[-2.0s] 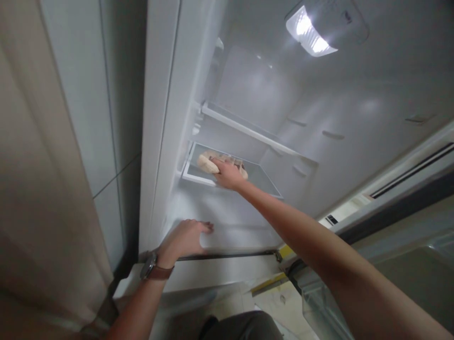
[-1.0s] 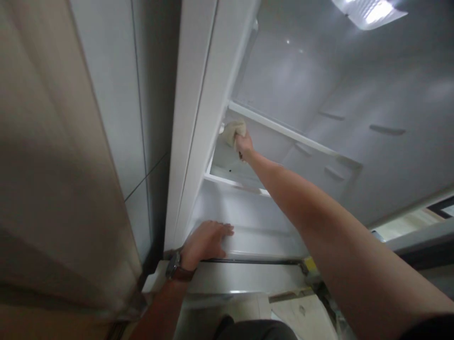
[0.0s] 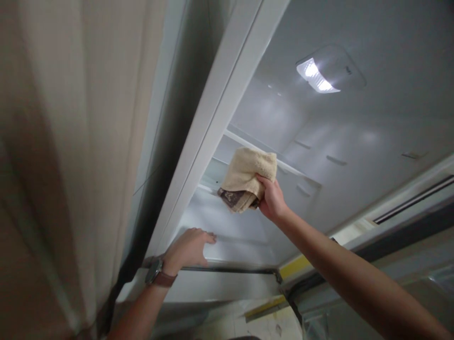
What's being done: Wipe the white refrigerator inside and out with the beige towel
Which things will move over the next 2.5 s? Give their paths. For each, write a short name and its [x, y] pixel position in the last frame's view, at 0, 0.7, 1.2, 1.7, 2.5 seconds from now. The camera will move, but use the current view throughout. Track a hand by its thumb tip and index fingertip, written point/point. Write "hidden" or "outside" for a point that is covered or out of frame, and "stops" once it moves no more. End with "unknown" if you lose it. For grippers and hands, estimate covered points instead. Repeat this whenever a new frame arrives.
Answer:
beige towel: [248, 178] [224, 183] [210, 175] [213, 163] [240, 168]
right hand: [255, 176]/[253, 165] [226, 196]/[212, 182] [214, 180]/[205, 171] [213, 168]/[207, 160] [244, 175]/[239, 168]

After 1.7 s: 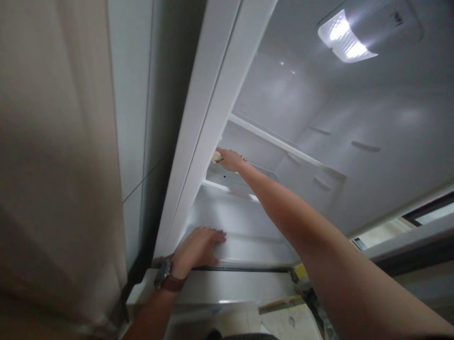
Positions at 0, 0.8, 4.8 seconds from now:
beige towel: [219, 157] [249, 161] hidden
right hand: [220, 161]/[213, 153] [253, 168]/[247, 160] unknown

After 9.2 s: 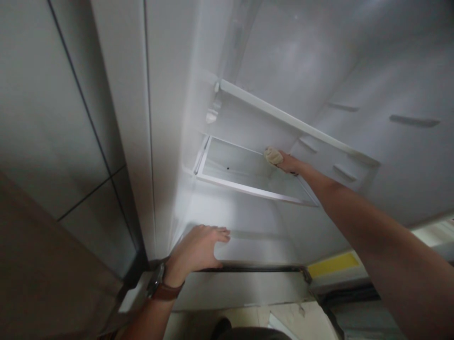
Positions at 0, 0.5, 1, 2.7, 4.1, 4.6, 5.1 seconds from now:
beige towel: hidden hidden [276, 168] hidden [257, 178] [314, 293] [263, 250]
left hand: [221, 266]/[230, 245] [221, 264]/[231, 245] [219, 261]/[231, 241] [219, 259]/[230, 244] [219, 264]/[227, 239] [235, 236]/[253, 241] [259, 222]/[253, 215]

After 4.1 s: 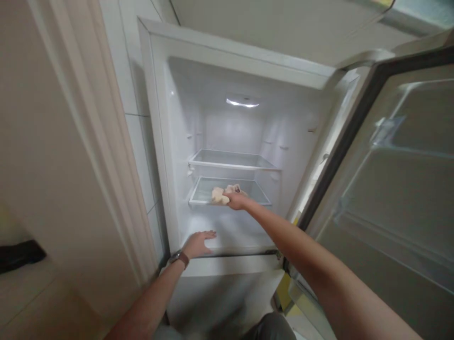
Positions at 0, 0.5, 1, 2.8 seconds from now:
beige towel: [226, 195] [230, 231] [218, 226] [265, 170]
left hand: [213, 255]/[218, 238] [201, 219]/[217, 225] [211, 211]/[212, 211] [271, 173]/[271, 174]
right hand: [226, 203]/[222, 198] [234, 217]/[227, 215] [228, 250]/[227, 232] [225, 256]/[213, 244]

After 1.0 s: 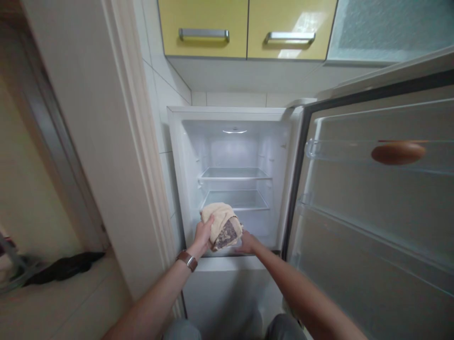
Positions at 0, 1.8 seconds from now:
beige towel: [222, 227] [262, 180]
left hand: [215, 215]/[217, 215] [267, 182]/[268, 183]
right hand: [233, 248]/[232, 235] [233, 257]/[222, 247]

